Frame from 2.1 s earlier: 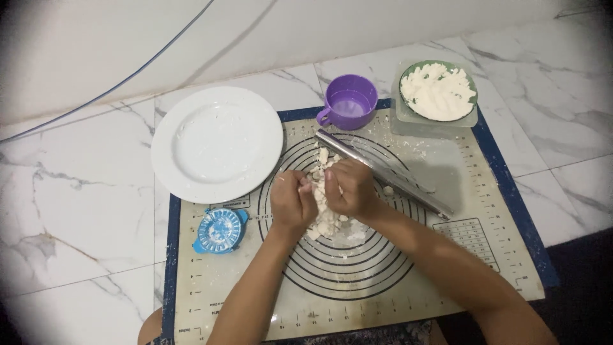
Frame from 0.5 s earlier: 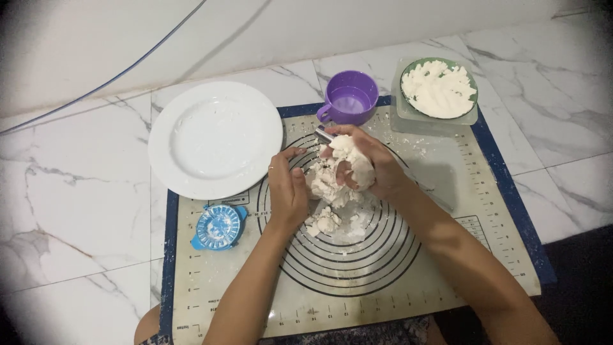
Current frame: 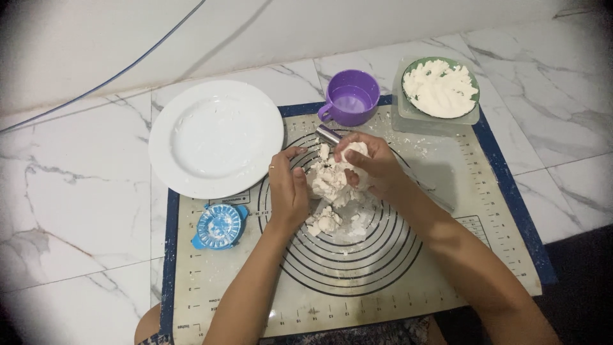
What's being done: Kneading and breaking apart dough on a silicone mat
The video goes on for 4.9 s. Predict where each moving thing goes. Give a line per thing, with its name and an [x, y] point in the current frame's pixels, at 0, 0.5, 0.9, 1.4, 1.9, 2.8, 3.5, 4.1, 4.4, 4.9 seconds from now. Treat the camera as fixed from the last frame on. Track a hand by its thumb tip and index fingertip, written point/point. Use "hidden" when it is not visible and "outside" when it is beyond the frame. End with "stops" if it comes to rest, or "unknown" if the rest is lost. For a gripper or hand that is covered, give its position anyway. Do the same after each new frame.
left hand: [296, 168]/[305, 151] [296, 169]/[305, 151] [296, 168]/[305, 152] [295, 168]/[304, 151] [296, 169]/[305, 153] [324, 177]/[309, 139] [317, 165]/[306, 138] stops
right hand: [344, 150]/[339, 148] [341, 147]/[351, 166] [350, 148]/[355, 169] [355, 144]/[363, 163] [348, 143]/[341, 124] [325, 156]/[318, 147] [324, 153]/[319, 137] [322, 153]/[317, 141] stops

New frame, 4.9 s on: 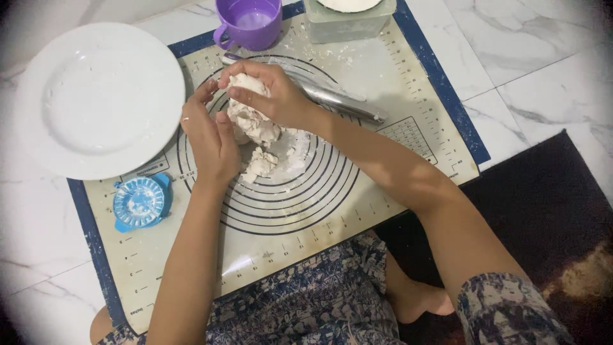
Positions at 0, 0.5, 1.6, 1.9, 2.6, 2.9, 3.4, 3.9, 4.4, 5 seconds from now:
white crumbly dough: [252, 106] [251, 106] [250, 109] [250, 111] [248, 116] [250, 119] [249, 112] [248, 115] [251, 118] [262, 110]
right hand: [230, 94]/[223, 88] [230, 93]/[223, 86] [226, 86]/[222, 93] [226, 82]/[237, 106] [230, 84]/[247, 117] [229, 99]/[237, 120] [232, 104]/[233, 85] [232, 102]/[236, 86] [228, 96]/[234, 106] [254, 68]/[261, 87]

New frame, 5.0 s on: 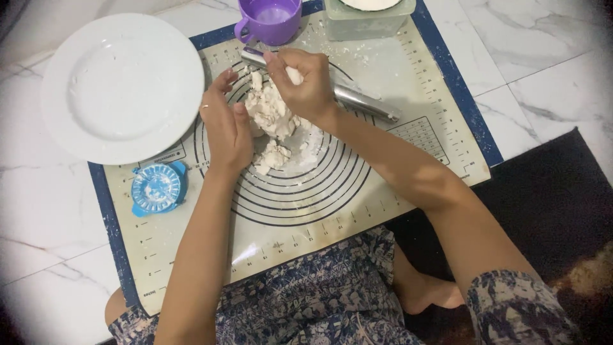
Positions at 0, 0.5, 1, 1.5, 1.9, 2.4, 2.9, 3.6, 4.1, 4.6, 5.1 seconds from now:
white crumbly dough: [276, 101] [275, 101] [275, 102] [275, 103] [274, 103] [267, 95] [257, 89] [248, 92] [248, 99] stops
left hand: [238, 103]/[230, 72] [238, 103]/[231, 73] [238, 102]/[232, 73] [237, 103]/[231, 74] [237, 104]/[230, 74] [236, 103]/[230, 74] [245, 101]/[231, 69] [248, 96]/[235, 73] [234, 90]/[242, 86] [236, 93]/[242, 87] [235, 94]/[238, 93]
right hand: [269, 59]/[276, 78] [267, 64]/[277, 88] [266, 69]/[278, 91] [269, 71]/[278, 91] [266, 72]/[276, 91] [259, 97]/[254, 78] [250, 100]/[240, 68] [251, 102]/[239, 64] [243, 112]/[242, 74] [243, 115]/[240, 78] [245, 113]/[241, 82]

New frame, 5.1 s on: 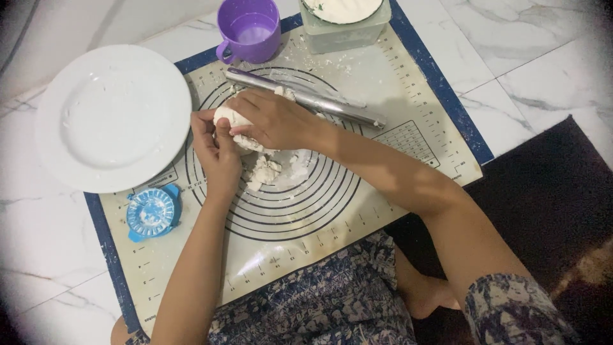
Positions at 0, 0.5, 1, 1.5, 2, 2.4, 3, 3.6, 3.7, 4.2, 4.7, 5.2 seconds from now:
left hand: [221, 119]/[226, 117] [220, 116]/[225, 119] [220, 114]/[224, 119] [219, 112]/[225, 119] [219, 112]/[226, 122] [205, 120]/[199, 95] [212, 126]/[222, 91] [226, 119]/[222, 91] [225, 116]/[222, 92] [217, 109]/[226, 100] [206, 107]/[225, 109] [206, 107]/[223, 108]
right hand: [232, 137]/[227, 107] [234, 132]/[232, 107] [234, 128]/[234, 105] [234, 127]/[234, 105] [233, 126]/[232, 107] [231, 125]/[234, 98] [245, 167]/[232, 90] [243, 172]/[229, 83] [238, 164]/[227, 82] [243, 148]/[232, 91] [241, 144]/[231, 93] [241, 145]/[231, 96]

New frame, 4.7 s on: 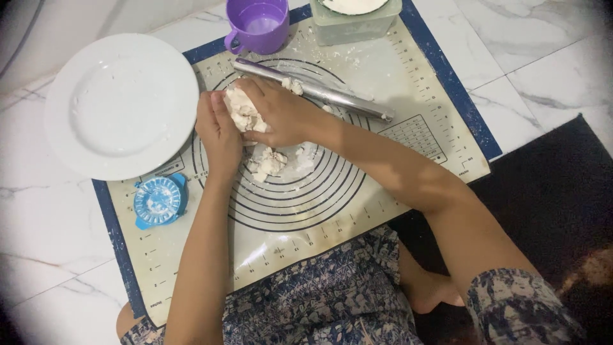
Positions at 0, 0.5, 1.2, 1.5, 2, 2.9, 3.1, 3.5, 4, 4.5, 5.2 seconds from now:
white crumbly dough: [244, 110] [244, 112] [242, 113] [242, 114] [241, 116] [248, 132] [246, 131] [247, 129] [246, 127] [250, 129] [251, 132]
left hand: [213, 95]/[231, 98] [213, 95]/[229, 97] [206, 97]/[228, 101] [204, 100]/[228, 102] [202, 100]/[223, 107] [197, 110]/[225, 117] [192, 108]/[222, 117] [194, 105]/[223, 118] [196, 102]/[225, 120] [199, 99]/[228, 123] [200, 101]/[230, 127]
right hand: [246, 134]/[237, 82] [246, 135]/[237, 86] [243, 132]/[235, 89] [242, 128]/[236, 90] [244, 132]/[232, 94] [254, 180]/[228, 111] [246, 171]/[230, 110] [243, 154]/[237, 114] [242, 142]/[238, 114] [245, 135]/[243, 121] [242, 137]/[246, 122]

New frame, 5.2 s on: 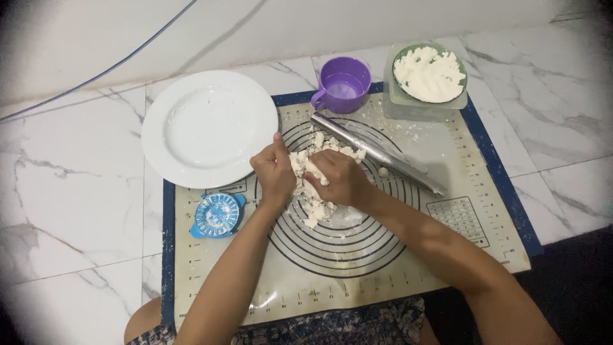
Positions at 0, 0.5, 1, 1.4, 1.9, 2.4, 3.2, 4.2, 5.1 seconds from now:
white crumbly dough: [308, 171] [303, 169] [304, 167] [305, 160] [293, 148] [291, 168] stops
left hand: [277, 136]/[294, 163] [277, 137]/[292, 166] [274, 141]/[292, 171] [273, 143]/[291, 173] [272, 142]/[294, 150] [270, 140]/[291, 140] stops
right hand: [304, 174]/[309, 162] [306, 174]/[310, 163] [305, 176]/[312, 165] [307, 176]/[312, 169] [318, 171]/[320, 152] [307, 192]/[310, 173] [359, 176]/[347, 146] [364, 179]/[354, 158] [366, 177]/[371, 172]

